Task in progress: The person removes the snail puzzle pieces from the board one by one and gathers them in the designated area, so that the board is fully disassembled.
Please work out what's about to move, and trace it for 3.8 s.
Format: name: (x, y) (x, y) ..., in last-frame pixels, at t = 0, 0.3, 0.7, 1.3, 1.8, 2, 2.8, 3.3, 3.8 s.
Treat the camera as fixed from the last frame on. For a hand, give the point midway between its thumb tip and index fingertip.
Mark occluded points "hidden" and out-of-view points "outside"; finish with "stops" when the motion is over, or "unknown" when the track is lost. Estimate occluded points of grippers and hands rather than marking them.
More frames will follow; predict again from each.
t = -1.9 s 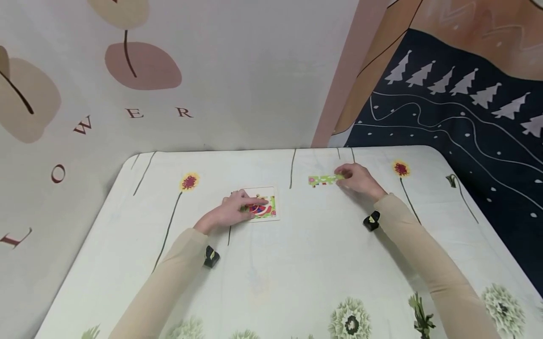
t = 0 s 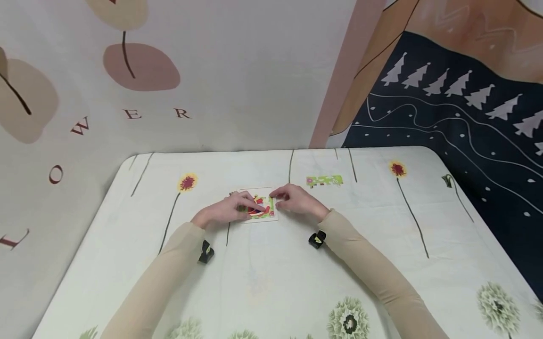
green edge puzzle piece with red tab: (268, 202) (268, 202) (269, 202) (268, 201) (268, 198) (269, 199) (286, 199) (297, 199) (309, 200)
right hand: (266, 201) (265, 202) (265, 202) (265, 199) (265, 195) (266, 195) (283, 194) (295, 195) (307, 194)

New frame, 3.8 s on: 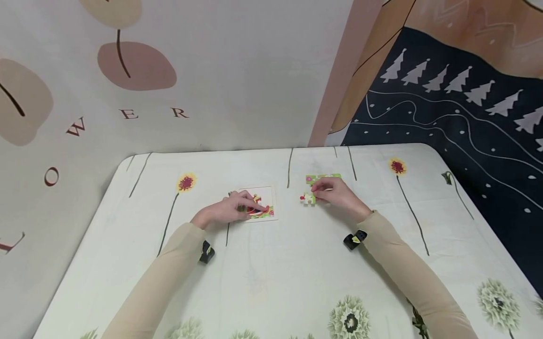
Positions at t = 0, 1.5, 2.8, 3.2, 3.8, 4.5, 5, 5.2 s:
green edge puzzle piece with red tab: (309, 199) (340, 190) stops
right hand: (306, 193) (338, 185) (337, 183) (334, 182) (314, 185) (290, 189) (275, 192) (268, 194)

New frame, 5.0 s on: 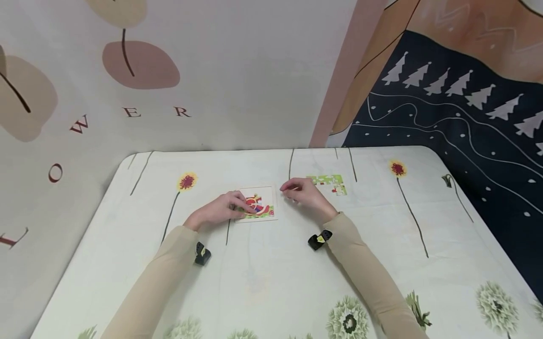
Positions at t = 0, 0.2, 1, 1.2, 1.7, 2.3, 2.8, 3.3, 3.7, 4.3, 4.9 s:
red and yellow center puzzle piece: (256, 202) (256, 202) (256, 202) (256, 202) (257, 202) (258, 199) (265, 198) (273, 197) (285, 196) (303, 194) (318, 192)
right hand: (275, 192) (268, 194) (254, 199) (252, 200) (252, 199) (253, 197) (261, 195) (271, 193) (282, 190) (299, 188) (315, 187)

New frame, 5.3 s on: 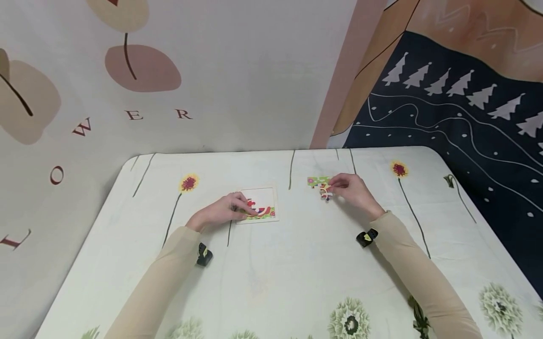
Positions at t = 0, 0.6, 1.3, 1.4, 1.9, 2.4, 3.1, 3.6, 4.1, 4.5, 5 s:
right hand: (323, 188) (326, 188) (325, 189) (325, 189) (325, 189) (324, 189) (318, 189) (295, 193) (275, 194) (261, 197) (248, 200)

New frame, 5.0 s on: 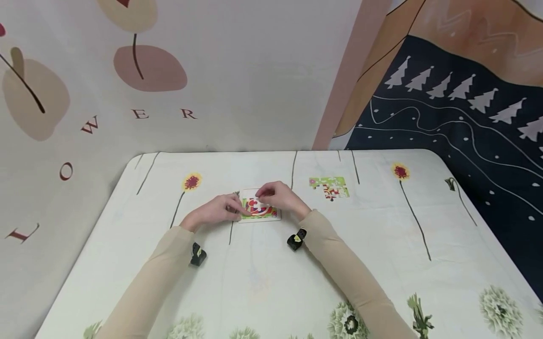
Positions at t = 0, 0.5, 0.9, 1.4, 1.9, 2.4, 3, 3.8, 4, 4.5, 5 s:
green and red edge puzzle piece: (249, 203) (249, 203) (249, 202) (249, 201) (254, 200) (261, 198) (269, 197) (285, 196) (290, 195) (299, 193) (312, 193)
right hand: (250, 199) (246, 201) (245, 201) (245, 198) (249, 196) (256, 195) (264, 195) (281, 192) (285, 191) (296, 188) (308, 187)

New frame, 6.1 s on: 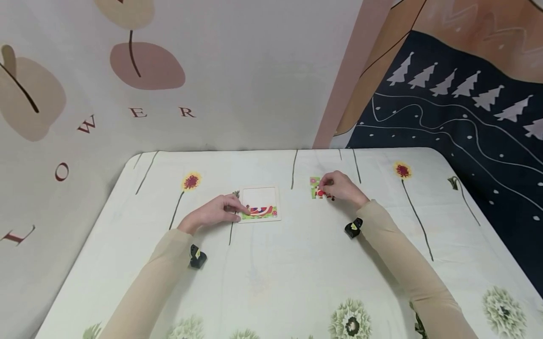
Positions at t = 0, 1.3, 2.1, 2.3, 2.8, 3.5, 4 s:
left hand: (237, 218) (243, 214) (249, 213) stops
right hand: (314, 188) (298, 192) (272, 203) (270, 205) (267, 208) (266, 206) (270, 203)

